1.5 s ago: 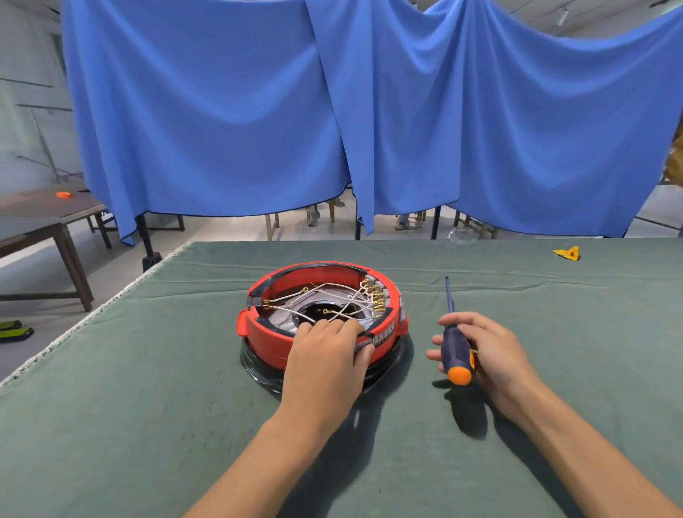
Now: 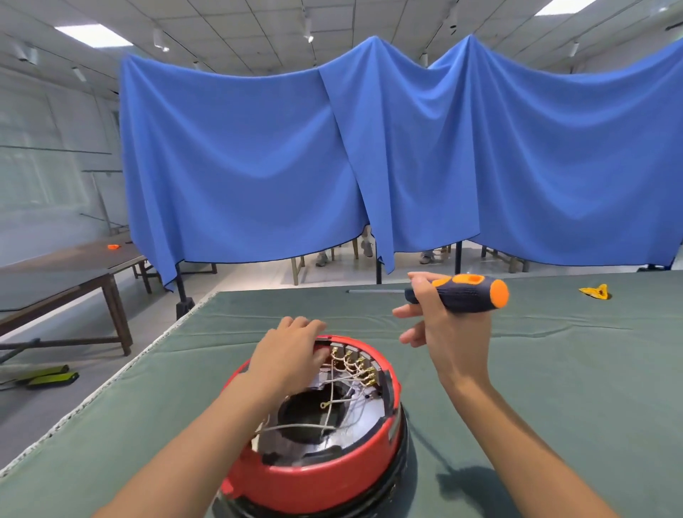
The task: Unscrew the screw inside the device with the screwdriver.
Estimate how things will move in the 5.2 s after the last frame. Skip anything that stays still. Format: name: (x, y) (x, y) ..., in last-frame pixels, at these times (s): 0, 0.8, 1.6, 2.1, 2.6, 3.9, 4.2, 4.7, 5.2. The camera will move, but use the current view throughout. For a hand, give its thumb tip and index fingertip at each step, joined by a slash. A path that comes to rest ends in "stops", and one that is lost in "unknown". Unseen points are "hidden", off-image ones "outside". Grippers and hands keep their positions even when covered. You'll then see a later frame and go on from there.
round red and black appliance with exposed wires: (317, 433) (344, 429) (347, 424) (348, 405) (345, 408) (348, 402) stops
screwdriver with navy and orange handle: (454, 294) (414, 267) (393, 268) (404, 259) (400, 270) (386, 276) (398, 283) (398, 282) (372, 264)
left hand: (327, 343)/(325, 322) (311, 341)/(326, 331) (325, 347)/(339, 334) (316, 342)/(332, 333) (307, 349)/(329, 333) (313, 346)/(330, 321) stops
right hand: (415, 278)/(411, 283) (385, 280)/(401, 296) (361, 291)/(359, 309) (369, 269)/(367, 285) (367, 277)/(368, 299) (363, 280)/(360, 301) (366, 280)/(368, 299) (369, 281)/(367, 298) (349, 275)/(358, 295)

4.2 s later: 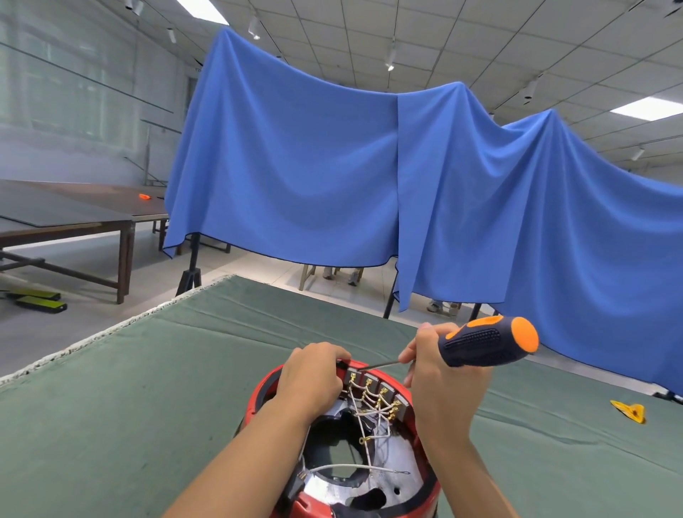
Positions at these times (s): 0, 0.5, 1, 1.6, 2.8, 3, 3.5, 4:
screwdriver with navy and orange handle: (473, 346) (471, 343) (448, 313) (440, 283) (470, 283) (472, 294) (463, 297) (450, 267)
right hand: (419, 324)/(416, 345) (420, 326)/(415, 344) (403, 313)/(402, 336) (402, 295)/(408, 318) (425, 294)/(417, 315) (423, 302)/(414, 323) (416, 304)/(412, 325) (415, 284)/(403, 303)

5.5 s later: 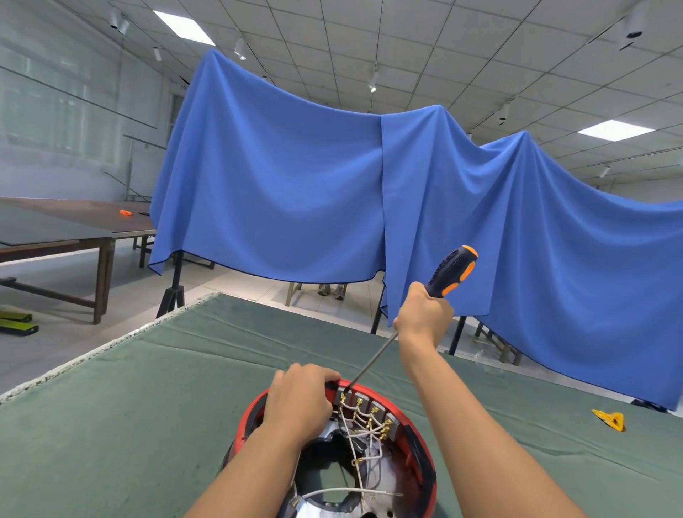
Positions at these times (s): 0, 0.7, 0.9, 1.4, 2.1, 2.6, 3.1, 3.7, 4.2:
round red and black appliance with exposed wires: (338, 459) (340, 469) (338, 469) (340, 472) (339, 476) (335, 477) (341, 481) (356, 490) (354, 495)
screwdriver with navy and orange handle: (446, 277) (458, 271) (446, 282) (434, 267) (449, 285) (471, 294) (484, 305) (480, 307) (465, 312)
left hand: (315, 385)/(340, 361) (316, 386)/(340, 362) (315, 386)/(340, 362) (316, 387)/(341, 361) (317, 386)/(342, 363) (340, 410)/(345, 395) (344, 397)/(333, 385) (346, 381)/(326, 395) (344, 379)/(325, 393)
right hand: (415, 293)/(416, 305) (413, 287)/(420, 296) (401, 297)/(404, 306) (399, 289)/(408, 297) (409, 306)/(415, 312) (422, 308)/(431, 324) (432, 318)/(445, 340) (424, 315)/(441, 336) (411, 321)/(424, 342)

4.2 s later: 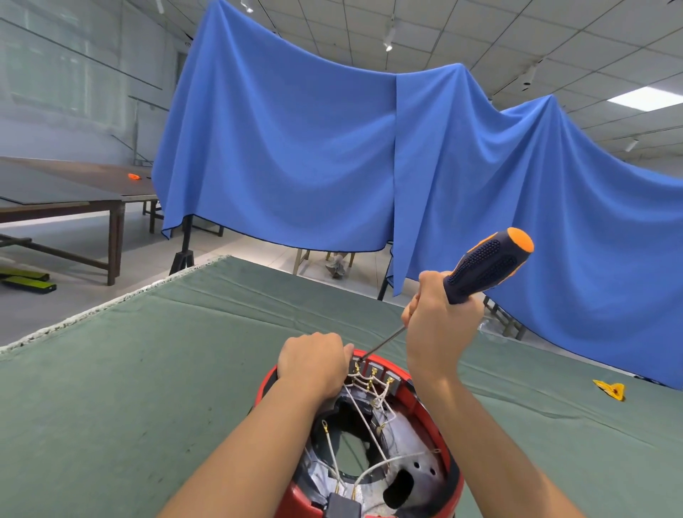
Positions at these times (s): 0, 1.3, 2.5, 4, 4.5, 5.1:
screwdriver with navy and orange handle: (478, 270) (474, 249) (459, 228) (496, 259) (487, 262) (466, 277)
left hand: (351, 337)/(331, 350) (351, 338)/(332, 350) (352, 342)/(334, 353) (337, 344)/(336, 354) (345, 341)/(339, 353) (348, 340)/(339, 354)
right hand: (421, 279)/(434, 300) (433, 269)/(437, 272) (421, 252)/(433, 266) (442, 270)/(454, 288) (430, 272)/(430, 296) (415, 286)/(420, 305)

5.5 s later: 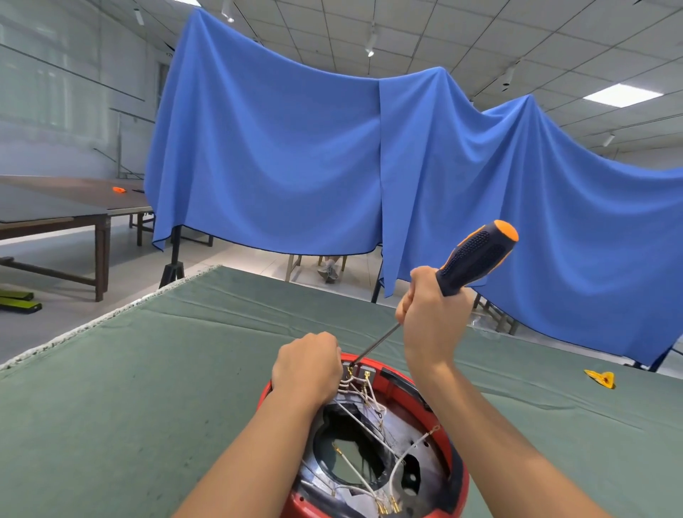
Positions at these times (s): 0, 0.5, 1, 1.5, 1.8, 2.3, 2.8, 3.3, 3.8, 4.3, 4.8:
screwdriver with navy and orange handle: (467, 264) (445, 249) (429, 224) (457, 231) (447, 244) (427, 222) (422, 216) (424, 228) (457, 231) (451, 240) (396, 211)
left hand: (330, 340)/(327, 353) (335, 338)/(330, 353) (329, 347)/(332, 358) (329, 344)/(331, 356) (332, 342)/(330, 355) (338, 345)/(336, 353) (340, 348)/(336, 356) (340, 347)/(335, 357) (339, 345)/(341, 354) stops
right hand: (412, 276)/(415, 291) (395, 267)/(399, 289) (392, 250)/(405, 266) (407, 253)/(411, 270) (398, 262)/(403, 285) (391, 249)/(404, 263) (392, 248)/(401, 257) (393, 260)/(403, 267) (407, 257)/(414, 267) (404, 260)/(406, 271) (377, 239)/(379, 260)

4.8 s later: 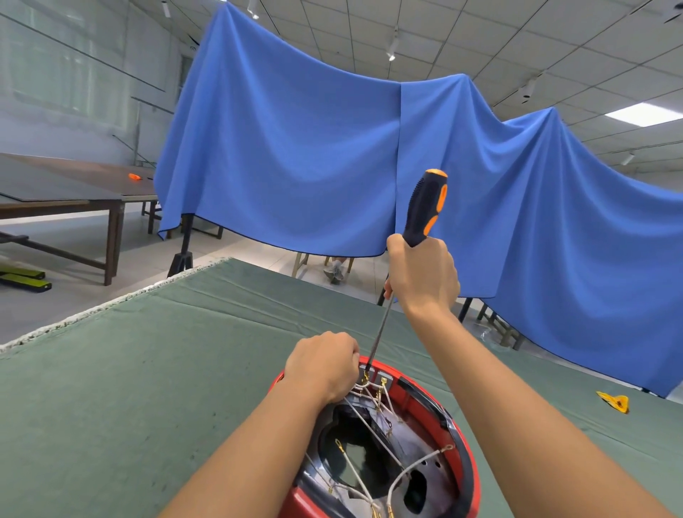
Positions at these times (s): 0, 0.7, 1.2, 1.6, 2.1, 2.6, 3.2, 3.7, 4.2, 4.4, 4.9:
round red and black appliance with exposed wires: (374, 446) (367, 434) (374, 436) (373, 437) (373, 437) (373, 440) stops
screwdriver with navy and orange handle: (422, 214) (414, 229) (415, 234) (442, 225) (453, 224) (438, 222) (433, 230) (470, 236) (476, 240) stops
right hand: (400, 240)/(400, 262) (398, 249)/(395, 260) (393, 259)/(400, 270) (406, 248)/(420, 267) (412, 246)/(427, 266) (408, 245)/(416, 260) (407, 250)/(410, 259) (431, 252)/(441, 269) (437, 255)/(445, 270) stops

